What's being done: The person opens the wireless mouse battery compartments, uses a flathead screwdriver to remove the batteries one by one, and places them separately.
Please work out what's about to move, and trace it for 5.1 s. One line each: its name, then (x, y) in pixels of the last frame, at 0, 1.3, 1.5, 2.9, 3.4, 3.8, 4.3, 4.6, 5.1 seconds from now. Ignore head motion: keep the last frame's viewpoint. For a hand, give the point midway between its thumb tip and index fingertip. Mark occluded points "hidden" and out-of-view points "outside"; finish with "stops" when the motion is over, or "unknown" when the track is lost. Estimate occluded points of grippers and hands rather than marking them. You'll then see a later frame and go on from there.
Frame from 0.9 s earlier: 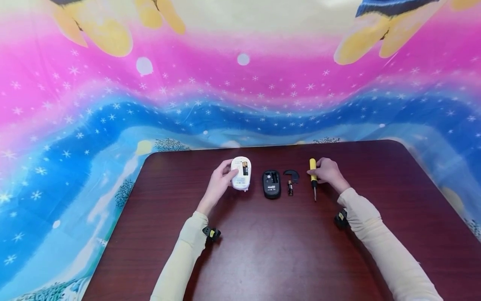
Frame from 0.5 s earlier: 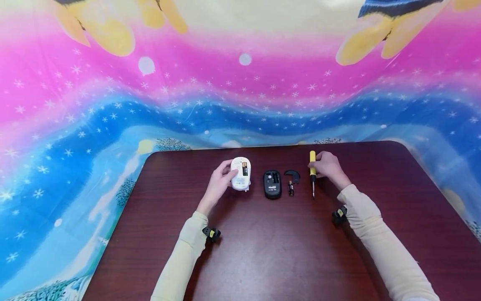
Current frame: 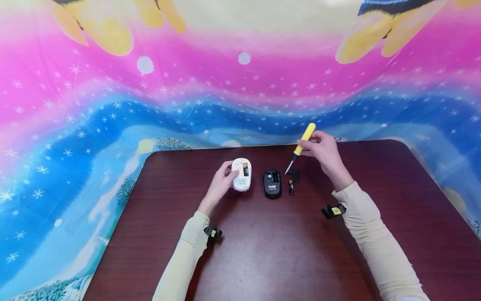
yellow-handled flathead screwdriver: (300, 148) (261, 152) (259, 153) (300, 150) (312, 162) (320, 168) (321, 177) (320, 178) (317, 178)
right hand: (303, 140) (267, 148) (262, 151) (301, 139) (316, 152) (324, 161) (324, 171) (324, 169) (297, 152)

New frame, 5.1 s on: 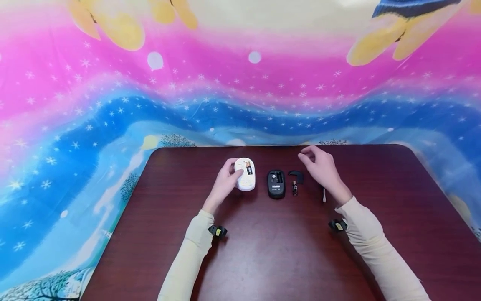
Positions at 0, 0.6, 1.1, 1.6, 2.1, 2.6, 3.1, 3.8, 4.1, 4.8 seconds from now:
white wireless mouse: (245, 174) (244, 174) (243, 173) (242, 176) (239, 175) (238, 175) (232, 177) (231, 182) stops
black and gold battery: (249, 168) (249, 169) (248, 167) (247, 171) (244, 169) (243, 169) (250, 169) (246, 179) (245, 185) (245, 188)
left hand: (244, 166) (244, 165) (243, 164) (242, 167) (239, 166) (238, 166) (233, 168) (232, 174) stops
right hand: (302, 153) (254, 159) (250, 163) (249, 166) (245, 165) (246, 162) (252, 159) (247, 173) (247, 177) (247, 185)

